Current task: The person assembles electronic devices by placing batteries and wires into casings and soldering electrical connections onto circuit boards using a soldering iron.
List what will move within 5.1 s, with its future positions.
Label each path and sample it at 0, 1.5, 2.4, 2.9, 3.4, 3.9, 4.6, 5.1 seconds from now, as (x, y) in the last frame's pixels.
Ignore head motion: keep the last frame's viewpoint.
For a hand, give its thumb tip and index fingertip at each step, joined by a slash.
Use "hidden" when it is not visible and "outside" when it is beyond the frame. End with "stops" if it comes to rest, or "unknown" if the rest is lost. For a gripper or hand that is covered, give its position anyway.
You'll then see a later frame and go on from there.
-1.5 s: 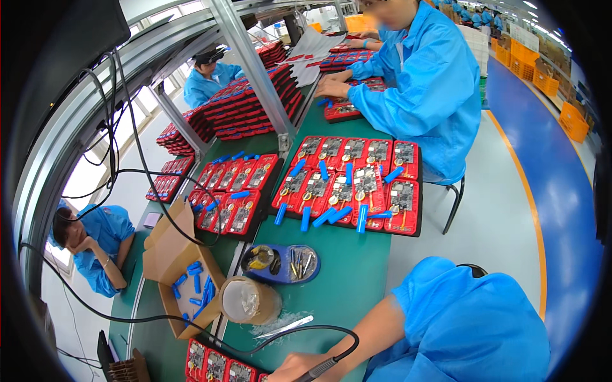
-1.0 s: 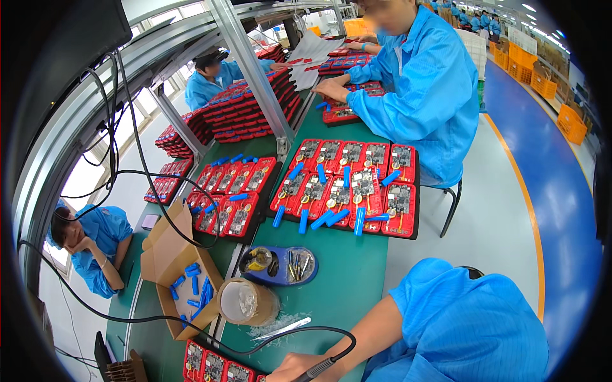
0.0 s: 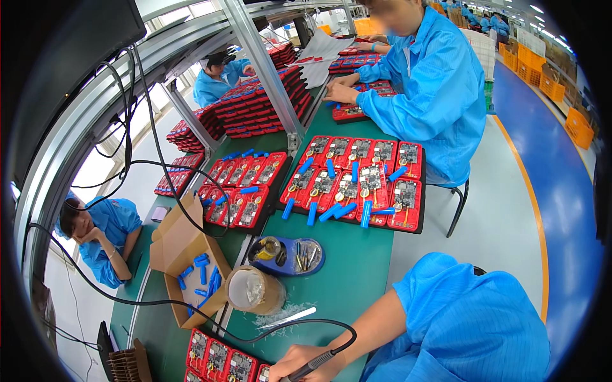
black and grey soldering iron: (303, 371) outside outside stops

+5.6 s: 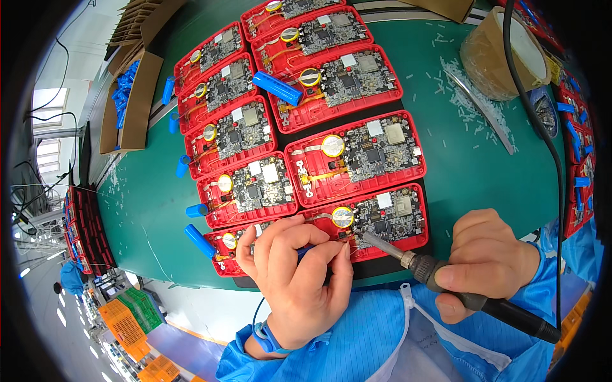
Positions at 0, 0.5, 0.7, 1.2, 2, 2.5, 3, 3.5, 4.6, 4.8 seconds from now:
black and grey soldering iron: (458, 285) (455, 285) (454, 287) (472, 287) (497, 264) (544, 228) (585, 159) (531, 146) (440, 118) (434, 137)
blue cylindrical battery with wires: (304, 252) (304, 253) (304, 254) (309, 253) (302, 258) (297, 269) stops
blue cylindrical battery with wires: (277, 88) (277, 88) (277, 88) (277, 88) (277, 88) (277, 88) (280, 93) (260, 140) (269, 164) (285, 182)
left hand: (336, 250)/(337, 250) (339, 252)/(337, 251) (338, 252)/(337, 252) (338, 253)/(340, 251) (340, 251)/(336, 250) (313, 262)/(307, 246) (266, 111)/(278, 83) (247, 140)/(269, 115) (312, 144)/(325, 146) (325, 160)/(321, 167)
right hand: (423, 296)/(436, 273) (420, 299)/(433, 274) (419, 300)/(431, 276) (443, 306)/(459, 279) (474, 275)/(497, 249) (514, 202)/(543, 189) (566, 121)/(575, 118) (465, 171)/(488, 106) (343, 108)/(357, 68) (347, 137)/(360, 84)

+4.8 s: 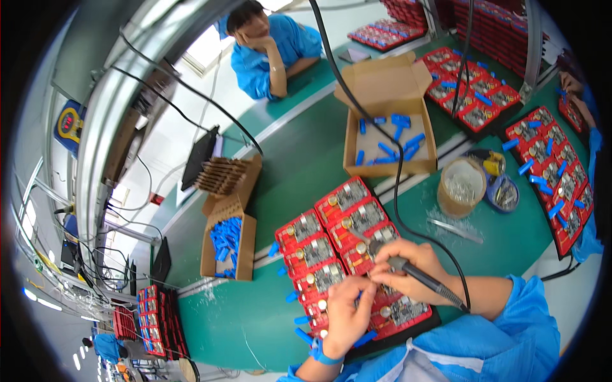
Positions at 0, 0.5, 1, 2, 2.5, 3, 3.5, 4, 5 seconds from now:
black and grey soldering iron: (409, 269) (413, 267) (409, 264) (411, 268) (407, 291) (431, 282) (465, 268) (449, 260) (435, 286)
blue cylindrical battery with wires: (358, 297) (357, 299) (356, 297) (352, 299) (355, 309) (372, 313) (351, 314) (360, 308) hidden
left hand: (373, 286)/(372, 289) (369, 290)/(370, 289) (368, 289)/(369, 291) (369, 289)/(367, 289) (371, 301)/(370, 303) (392, 312)/(389, 312) (372, 311)/(371, 314) (376, 305)/(373, 306) (375, 300)/(372, 297)
right hand: (378, 278)/(379, 260) (378, 278)/(386, 258) (377, 280)/(382, 256) (380, 280)/(385, 259) (395, 300)/(390, 290) (409, 298)/(407, 281) (442, 277)/(443, 270) (425, 286)/(423, 253) (419, 295)/(417, 280)

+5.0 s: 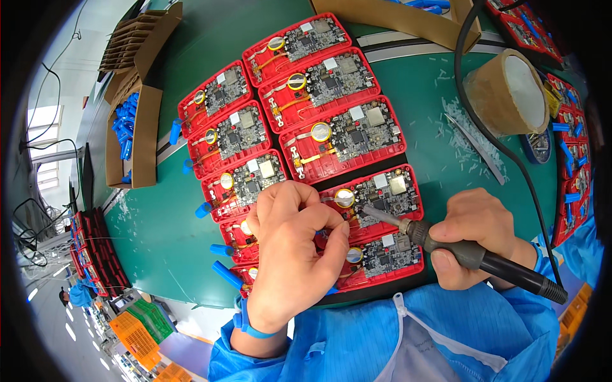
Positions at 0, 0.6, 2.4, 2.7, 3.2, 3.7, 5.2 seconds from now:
right hand: (424, 251)/(433, 232) (424, 255)/(431, 230) (418, 249)/(426, 234) (419, 250)/(426, 234) (419, 250)/(425, 233) (425, 254)/(433, 235) (436, 255)/(449, 224)

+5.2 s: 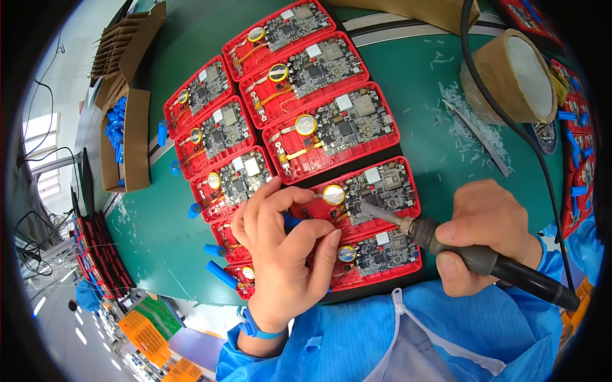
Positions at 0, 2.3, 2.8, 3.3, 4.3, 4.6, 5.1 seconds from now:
black and grey soldering iron: (466, 254) (451, 260) (451, 261) (451, 261) (509, 245) (562, 227) (574, 209)
blue cylindrical battery with wires: (291, 223) hidden hidden hidden (296, 223) (292, 226) (293, 239)
right hand: (432, 259)/(446, 228) (413, 259)/(423, 239) (413, 258)/(423, 239) (412, 265)/(423, 235) (473, 242)/(496, 213) (542, 198)/(571, 195) (562, 174)/(577, 173)

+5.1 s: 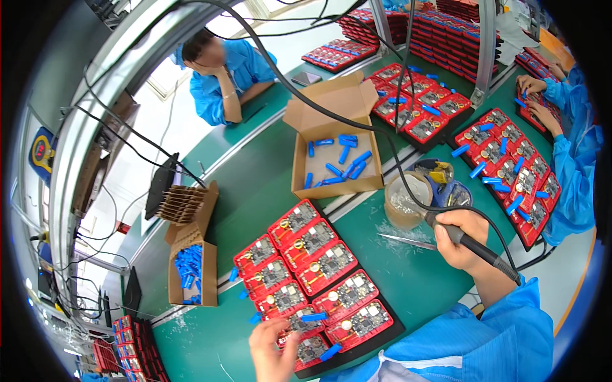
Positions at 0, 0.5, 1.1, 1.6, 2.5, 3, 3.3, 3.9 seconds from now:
black and grey soldering iron: (456, 235) (411, 223) (408, 235) (409, 233) (418, 230) (416, 237) (412, 247) (430, 245)
handful of blue batteries: (356, 166) (356, 166) (356, 166) (358, 166) (365, 166) (335, 168) (314, 271) (254, 374)
left hand: (295, 334)/(287, 324) (238, 292)/(233, 285) (321, 189)/(315, 180) (353, 178)/(346, 173) (375, 174)/(360, 170) (342, 171)/(335, 174) (311, 279)/(304, 267) (274, 368)/(282, 363)
right hand: (435, 228)/(440, 220) (392, 225)/(391, 216) (386, 237)/(391, 222) (386, 239)/(392, 223) (392, 234)/(402, 219) (391, 241)/(401, 226) (390, 253)/(396, 240) (406, 233)/(402, 219)

